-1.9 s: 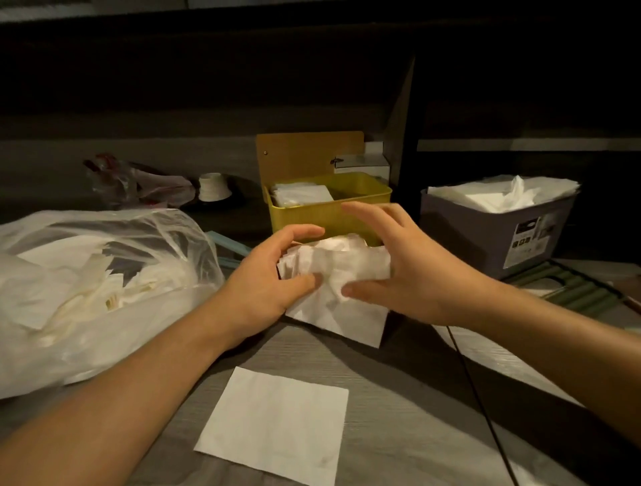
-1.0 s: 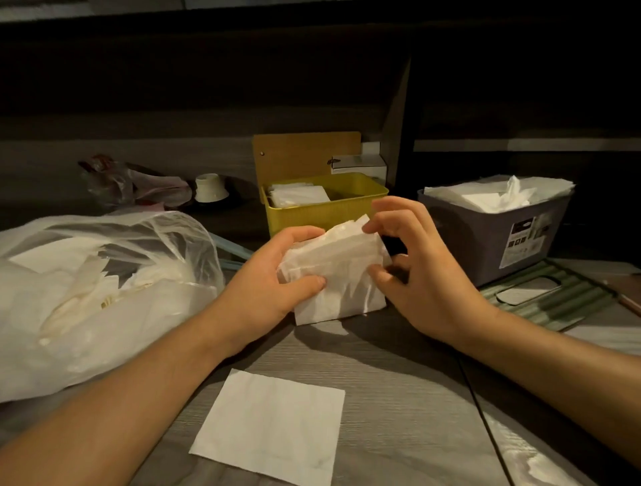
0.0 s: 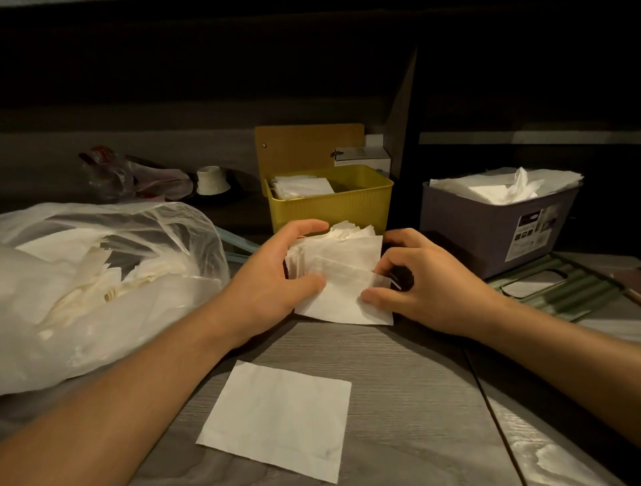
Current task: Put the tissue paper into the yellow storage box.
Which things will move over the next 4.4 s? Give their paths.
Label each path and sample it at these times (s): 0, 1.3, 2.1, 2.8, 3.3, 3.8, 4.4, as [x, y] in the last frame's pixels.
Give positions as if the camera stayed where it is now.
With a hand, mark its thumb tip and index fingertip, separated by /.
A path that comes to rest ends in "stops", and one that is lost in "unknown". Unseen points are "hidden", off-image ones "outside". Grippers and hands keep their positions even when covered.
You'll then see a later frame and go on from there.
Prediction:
stack of white tissues: [340, 275] [349, 264] [343, 265] [338, 263] [335, 245] [344, 268] [342, 272]
single white tissue sheet: [279, 419] [279, 419] [279, 419] [290, 413] [338, 281] hidden hidden
left hand: [327, 276]/[330, 221] [339, 278]/[330, 200] [342, 272]/[320, 199] [320, 273]/[316, 212] [323, 227]/[335, 216] [327, 277]/[329, 209] [327, 279]/[330, 208]
right hand: [358, 295]/[369, 282] [371, 269]/[368, 189] [358, 262]/[345, 203] [309, 373]/[305, 362] [357, 250]/[361, 260] [354, 274]/[366, 186] [353, 284]/[356, 193]

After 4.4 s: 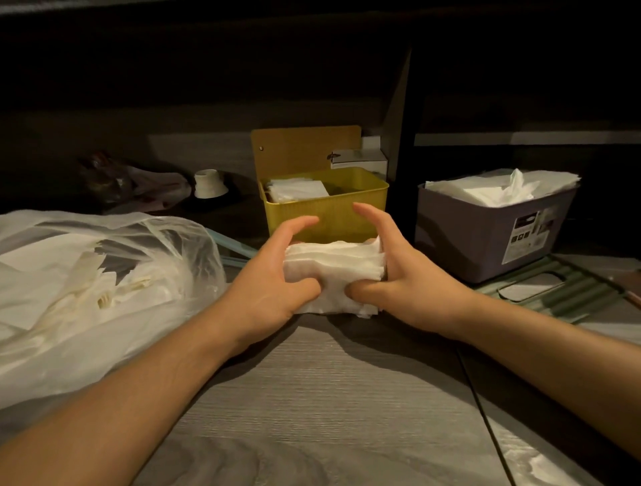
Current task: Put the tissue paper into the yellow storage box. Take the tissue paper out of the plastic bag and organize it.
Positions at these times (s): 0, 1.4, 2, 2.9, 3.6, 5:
stack of white tissues: [335, 276] [350, 161] hidden hidden hidden hidden
translucent plastic bag of tissues: [98, 299] [98, 299] [98, 299] [98, 299] [98, 299] [98, 285]
left hand: [321, 283]/[324, 211] [325, 250]/[337, 246] [328, 266]/[343, 257] [335, 275]/[344, 266] [245, 432]/[277, 371] [201, 366]/[217, 324]
right hand: [347, 287]/[349, 196] [356, 143]/[378, 94] [347, 187]/[344, 159] [351, 184]/[354, 186] [116, 323]/[108, 286] [119, 315]/[116, 290]

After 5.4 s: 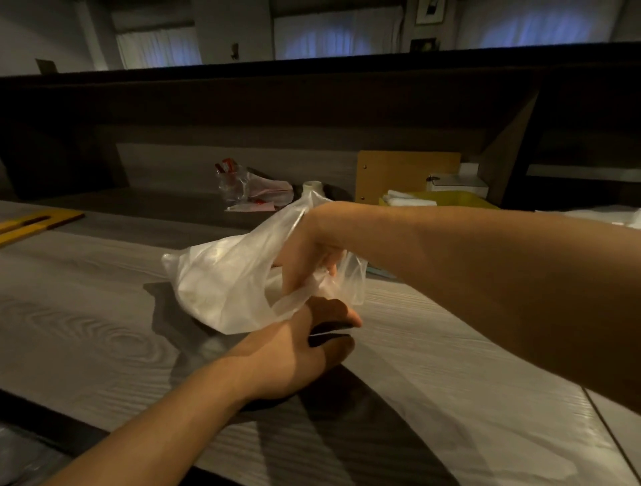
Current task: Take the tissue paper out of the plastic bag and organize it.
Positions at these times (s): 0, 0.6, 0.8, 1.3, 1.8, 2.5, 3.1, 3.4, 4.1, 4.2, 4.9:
translucent plastic bag of tissues: [246, 268] [241, 272] [239, 265] [260, 280] stops
stack of folded white tissues: hidden [302, 256] [328, 244] [462, 307] [486, 310] [448, 272] [425, 271] [426, 269] [424, 281] [423, 285] [432, 260]
left hand: [356, 335]/[366, 315] [345, 328]/[359, 295] [347, 316]/[347, 269] [440, 300]/[428, 236] [458, 316]/[483, 290] [435, 265]/[444, 253] [433, 252]/[431, 231] [421, 250]/[429, 229] [396, 245]/[419, 237] [400, 245]/[417, 238] [421, 255]/[413, 213]

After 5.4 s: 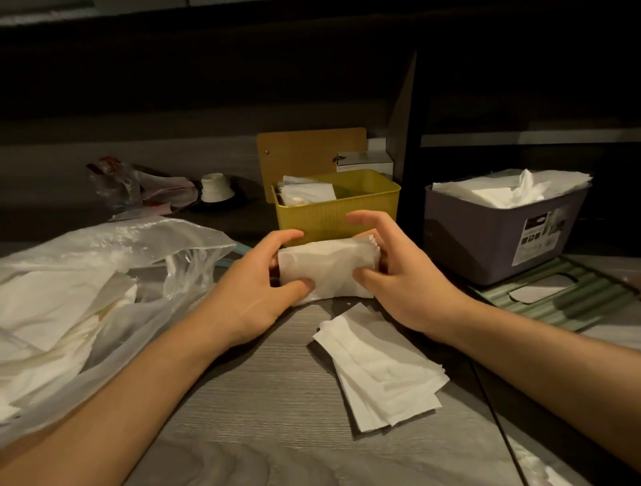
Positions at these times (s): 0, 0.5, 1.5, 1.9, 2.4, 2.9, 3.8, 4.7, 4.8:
stack of folded white tissues: [329, 269] [312, 275] [306, 275] [316, 275] [312, 265] [334, 288] [332, 283] [330, 277] [331, 277]
loose bunch of white tissues: [381, 367] [381, 367] [364, 331] [366, 376] [338, 312] [347, 297] hidden hidden hidden
left hand: [314, 281]/[308, 224] [308, 275]/[311, 251] [312, 280]/[316, 256] [314, 278]/[318, 256] [312, 275]/[313, 259] [329, 290]/[329, 243] [317, 288]/[322, 219] [308, 274]/[311, 209] [307, 276]/[308, 203]
right hand: [350, 270]/[340, 211] [346, 276]/[328, 251] [369, 303]/[321, 257] [353, 359]/[313, 296] [341, 299]/[346, 280] [333, 284]/[338, 256] [354, 281]/[326, 237] [356, 279]/[347, 209] [359, 280]/[343, 208]

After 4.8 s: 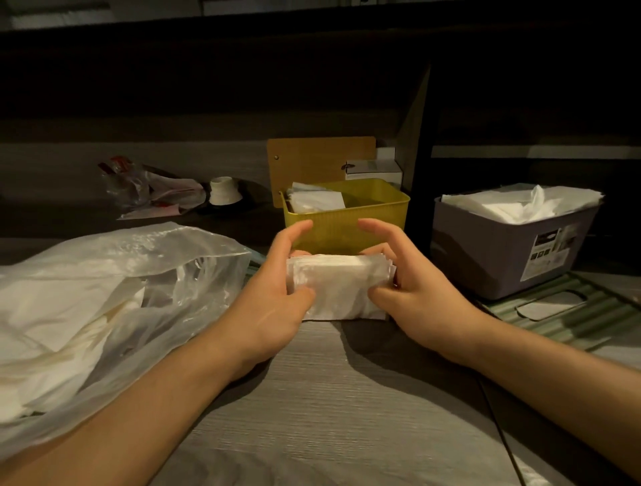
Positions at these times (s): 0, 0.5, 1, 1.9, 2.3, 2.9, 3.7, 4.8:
translucent plastic bag of tissues: [108, 323] [108, 323] [108, 323] [108, 323] [108, 323] [108, 323] [77, 294] [88, 293]
stack of folded white tissues: [340, 288] [341, 301] [346, 305] [363, 183] [367, 185] [360, 199] stops
left hand: [314, 284]/[318, 212] [346, 290]/[350, 278] [340, 272]/[346, 255] [328, 268]/[341, 270] [329, 274]/[343, 277] [331, 280]/[342, 278] [165, 400]/[200, 390] [113, 387]/[134, 354]
right hand: [366, 290]/[353, 218] [356, 276]/[355, 217] [336, 283]/[356, 206] [366, 168]/[369, 138] [375, 164]/[378, 131] [363, 193]/[367, 195] [118, 278]/[59, 290] [43, 298]/[69, 284]

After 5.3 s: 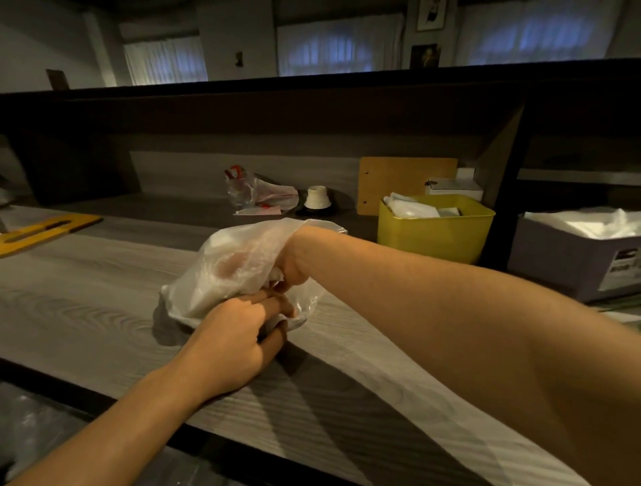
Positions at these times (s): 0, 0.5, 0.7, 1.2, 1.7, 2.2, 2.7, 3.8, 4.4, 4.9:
crumpled white tissues: hidden hidden [311, 273] [411, 302] [424, 311] [424, 311] [433, 290] [434, 278] [452, 256] [448, 267]
small wad of white tissue: hidden hidden hidden hidden hidden hidden [475, 319] [475, 319] [463, 312] [457, 308]
left hand: [288, 323]/[295, 308] [281, 321]/[291, 313] [276, 313]/[276, 318] [395, 294]/[399, 267] [436, 294]/[424, 245] [429, 312]/[411, 301] [427, 283]/[428, 261] [412, 288]/[428, 274] [432, 292]/[446, 276] [457, 274]/[462, 271]

